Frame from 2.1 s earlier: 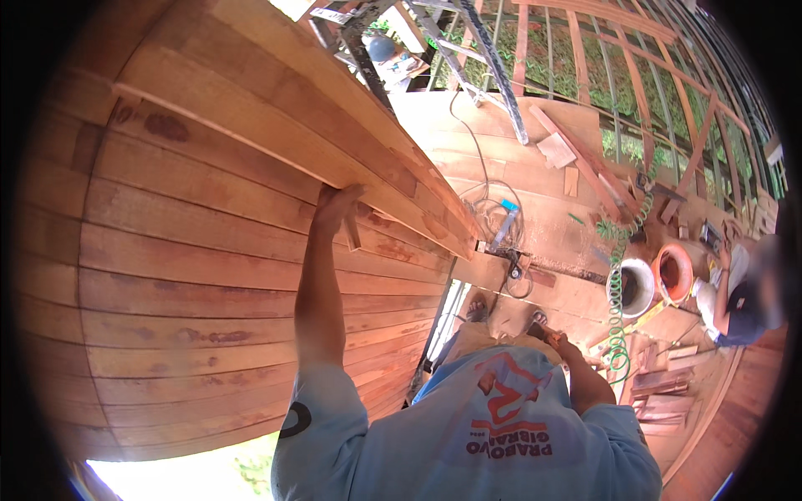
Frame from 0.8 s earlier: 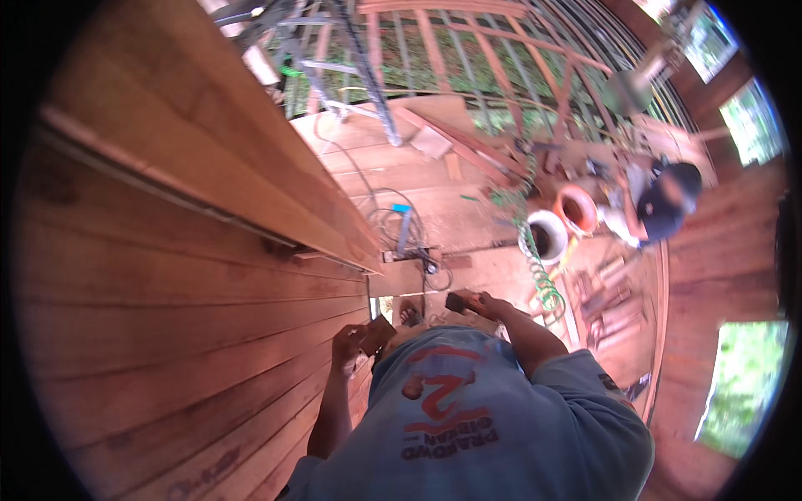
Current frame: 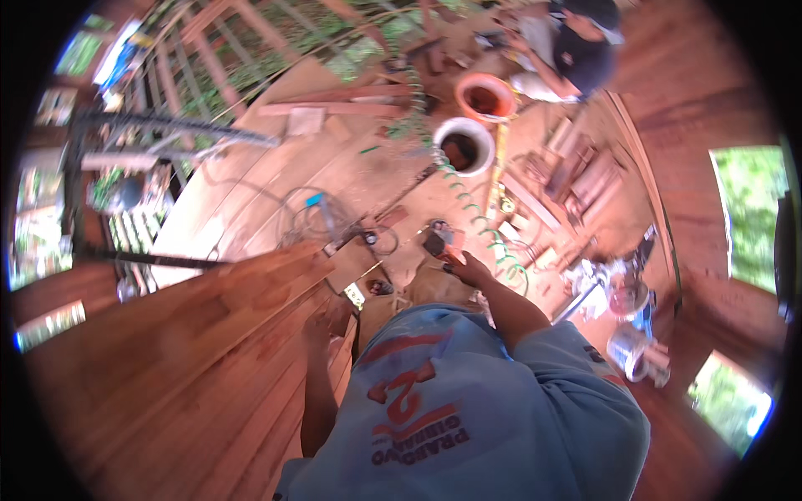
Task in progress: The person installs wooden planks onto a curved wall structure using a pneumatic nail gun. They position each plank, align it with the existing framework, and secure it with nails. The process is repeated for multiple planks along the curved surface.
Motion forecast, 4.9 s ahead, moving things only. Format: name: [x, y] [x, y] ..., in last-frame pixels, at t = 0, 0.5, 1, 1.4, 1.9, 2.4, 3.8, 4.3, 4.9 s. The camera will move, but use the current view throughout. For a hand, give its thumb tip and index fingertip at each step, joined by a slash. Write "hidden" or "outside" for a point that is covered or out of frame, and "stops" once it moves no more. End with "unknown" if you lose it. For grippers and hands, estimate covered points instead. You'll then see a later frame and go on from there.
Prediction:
orange pneumatic nail gun: [441, 247] [478, 231] [469, 233] [461, 219] [497, 251] [481, 250] [486, 195] [444, 192] [363, 250]
green coiled air hose: [466, 203] [458, 179] [446, 175] [448, 169] [447, 212] [430, 221] [438, 184] [412, 141] [367, 193]
short wooden block: [336, 316] [364, 268] [367, 253] [368, 264] [413, 260] [429, 238] hidden hidden hidden
longer flat wooden block: [392, 218] [392, 218] [392, 218] [392, 218] [392, 218] [392, 218] [397, 224] [207, 471] [175, 406]
left hand: [327, 318]/[327, 314] [362, 260]/[361, 260] [370, 244]/[366, 245] [371, 253]/[368, 256] [417, 252]/[414, 249] [389, 228]/[381, 218] [382, 231]/[397, 217] [224, 475]/[207, 459] [136, 354]/[135, 337]
right hand: [445, 269]/[464, 253] [469, 249]/[479, 251] [463, 257]/[471, 242] [455, 235]/[458, 229] [489, 256]/[488, 256] [474, 258]/[473, 261] [485, 217]/[486, 218] [442, 182]/[443, 192] [364, 260]/[371, 260]

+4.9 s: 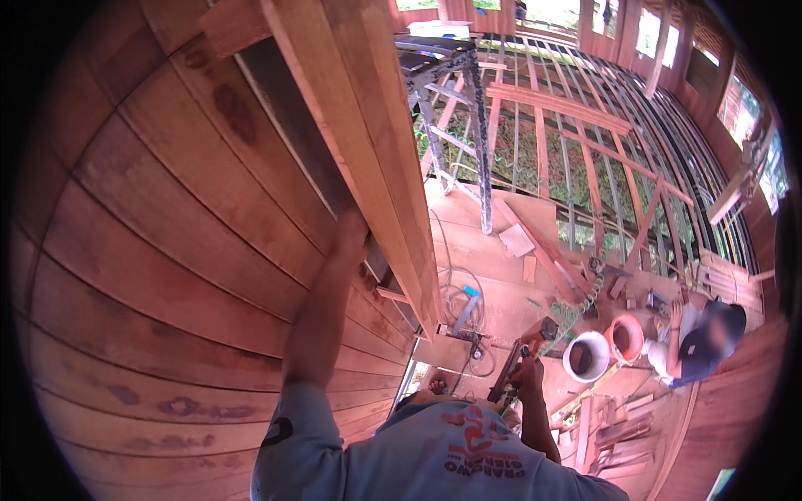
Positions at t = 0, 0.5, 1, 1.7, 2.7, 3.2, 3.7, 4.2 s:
orange pneumatic nail gun: [530, 347] [542, 336] [530, 326] [514, 323] [509, 273] [500, 256] [498, 256] [494, 257]
green coiled air hose: [570, 319] [578, 298] [560, 291] [554, 299] [562, 300] [573, 297] [561, 299] [503, 345]
longer flat wooden block: [361, 259] [371, 226] [396, 201] hidden hidden [347, 236] [356, 211] [355, 192]
left hand: [361, 195]/[372, 190] [371, 200]/[384, 193] [400, 198]/[404, 192] [415, 244]/[404, 189] [392, 246]/[390, 237] [358, 223]/[368, 217] [380, 217]/[378, 203] [377, 203]/[389, 209]
right hand: [526, 352]/[525, 358] [536, 339]/[535, 344] [526, 341]/[526, 345] [506, 333]/[510, 337] [499, 311]/[495, 288] [500, 290]/[499, 288] [499, 294]/[493, 287] [497, 286]/[485, 274]

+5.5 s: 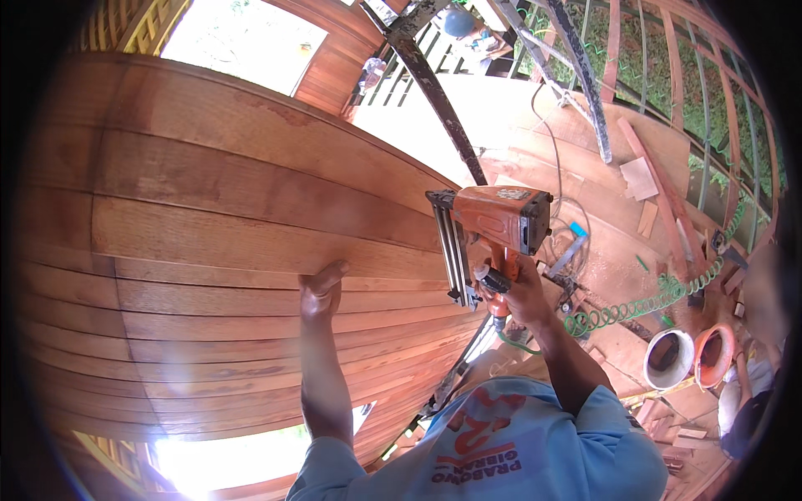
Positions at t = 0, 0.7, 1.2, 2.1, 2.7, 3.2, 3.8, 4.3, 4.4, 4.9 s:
orange pneumatic nail gun: [495, 223] [488, 235] [465, 234] [469, 233] [461, 236] [446, 243] [436, 243] [437, 236] [434, 237] [430, 236]
green coiled air hose: [633, 309] [617, 301] [626, 320] [631, 328] [628, 315] [621, 310] [610, 310] [609, 318] [606, 317] [604, 314]
left hand: [342, 267]/[322, 237] [336, 260]/[317, 223] [347, 261]/[325, 232] [358, 267]/[327, 226] [358, 272]/[327, 228] [349, 277]/[322, 232] [342, 275]/[316, 235] stops
right hand: [481, 276]/[477, 269] [480, 280]/[488, 290] [462, 289]/[481, 286] [462, 287]/[468, 291] [454, 291]/[452, 285] [435, 291]/[441, 284] [427, 291]/[436, 289] [426, 287]/[444, 292] [423, 287]/[444, 295] [419, 286]/[431, 284]

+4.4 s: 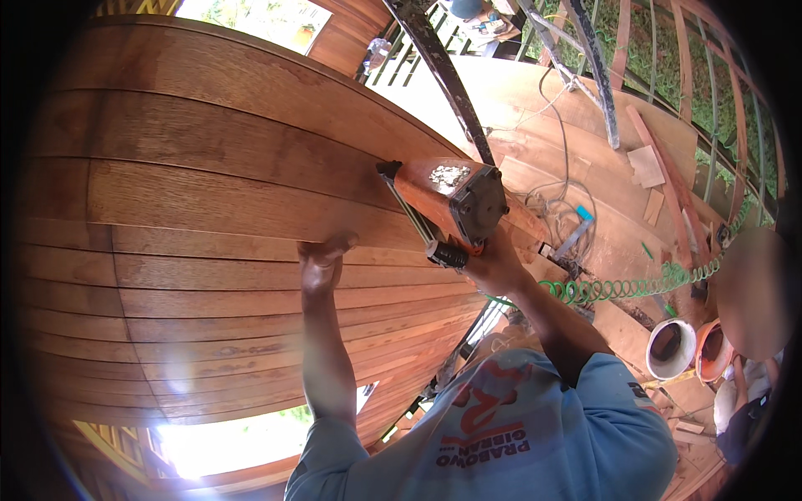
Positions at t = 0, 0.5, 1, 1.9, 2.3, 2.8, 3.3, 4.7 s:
orange pneumatic nail gun: [446, 200] [442, 200] [449, 221] [472, 195] [461, 183] [458, 183] [459, 182] [498, 217]
green coiled air hose: [620, 288] [618, 284] [621, 288] [625, 294] [627, 284] [628, 280] [630, 280] [605, 335]
longer flat wooden block: [305, 248] [306, 247] [306, 244] [302, 241] [301, 245] [302, 247] [303, 246] [315, 228]
left hand: [349, 249]/[334, 211] [349, 244]/[329, 204] [348, 237]/[333, 213] [355, 233]/[326, 193] [353, 238]/[324, 197] [352, 237]/[324, 201] [348, 240]/[328, 208] [365, 225]/[356, 222]
right hand: [434, 252]/[456, 261] [430, 250]/[442, 251] [439, 268]/[445, 260] [459, 247]/[462, 246] [451, 231]/[464, 240] [447, 232]/[451, 232] [447, 229]/[457, 233] [489, 264]/[495, 270]

